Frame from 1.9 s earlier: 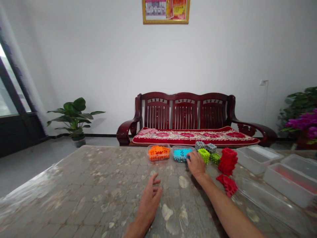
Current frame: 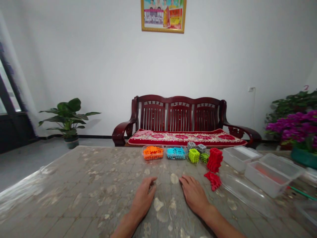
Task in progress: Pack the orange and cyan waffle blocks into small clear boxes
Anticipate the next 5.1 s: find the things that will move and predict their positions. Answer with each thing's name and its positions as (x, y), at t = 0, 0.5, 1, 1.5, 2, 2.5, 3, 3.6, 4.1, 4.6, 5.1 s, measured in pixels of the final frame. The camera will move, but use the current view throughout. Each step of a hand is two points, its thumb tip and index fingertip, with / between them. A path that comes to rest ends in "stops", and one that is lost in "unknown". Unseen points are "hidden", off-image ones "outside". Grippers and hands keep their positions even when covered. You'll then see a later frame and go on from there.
small empty clear plastic box: (308, 215) (308, 215) (308, 215) (308, 215) (308, 215) (308, 215) (308, 215) (308, 215) (259, 188) (166, 190) (170, 194)
small clear plastic lid: (309, 209) (309, 209) (309, 209) (309, 209) (309, 209) (309, 209) (309, 209) (309, 209) (261, 179) (166, 183) (170, 188)
left hand: (154, 187)/(157, 180) (158, 189)/(158, 180) (156, 191)/(155, 181) (155, 191)/(154, 180) (157, 194)/(158, 183) (157, 196)/(160, 185) (158, 195)/(161, 186) (159, 194)/(161, 185) (159, 194)/(161, 182) (145, 173)/(153, 171) (155, 182)/(156, 173)
right hand: (185, 185)/(179, 178) (186, 184)/(183, 178) (189, 184)/(186, 179) (189, 186)/(185, 182) (194, 190)/(185, 184) (209, 185)/(201, 176) (237, 187)/(236, 175) (313, 217)/(303, 212) (262, 199)/(254, 191) (188, 190)/(182, 195) (194, 188)/(180, 181)

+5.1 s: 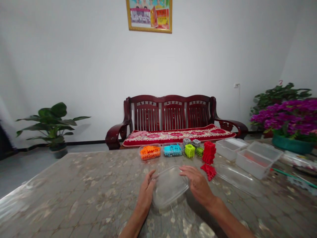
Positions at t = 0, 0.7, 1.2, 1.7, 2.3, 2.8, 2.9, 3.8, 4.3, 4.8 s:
small empty clear plastic box: (170, 189) (172, 178) (176, 176) (175, 176) (175, 176) (174, 175) (174, 176) (158, 184) (157, 182) (157, 182)
small clear plastic lid: (170, 183) (172, 173) (176, 172) (175, 172) (175, 172) (174, 171) (174, 171) (182, 166) (178, 171) (177, 171)
left hand: (155, 179)/(155, 171) (156, 177)/(156, 173) (168, 182)/(164, 178) (169, 184)/(163, 181) (171, 186)/(163, 182) (171, 186)/(163, 179) (171, 187)/(164, 179) (148, 181)/(148, 176) (145, 179)/(137, 172) (145, 183)/(140, 171)
right hand: (192, 180)/(179, 176) (175, 195)/(164, 184) (170, 188)/(171, 188) (173, 190)/(174, 193) (173, 188)/(173, 192) (174, 186)/(174, 193) (174, 186)/(174, 193) (195, 173)/(189, 170) (183, 177)/(188, 163) (187, 186)/(189, 169)

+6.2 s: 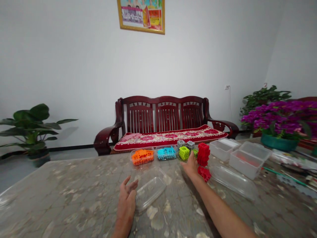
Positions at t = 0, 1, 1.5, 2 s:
lime green waffle block cube: (184, 153) (182, 153) (181, 158) (177, 166)
right hand: (182, 162)/(191, 150) (182, 160)/(188, 154) (182, 164)/(187, 155) (178, 172)/(182, 161)

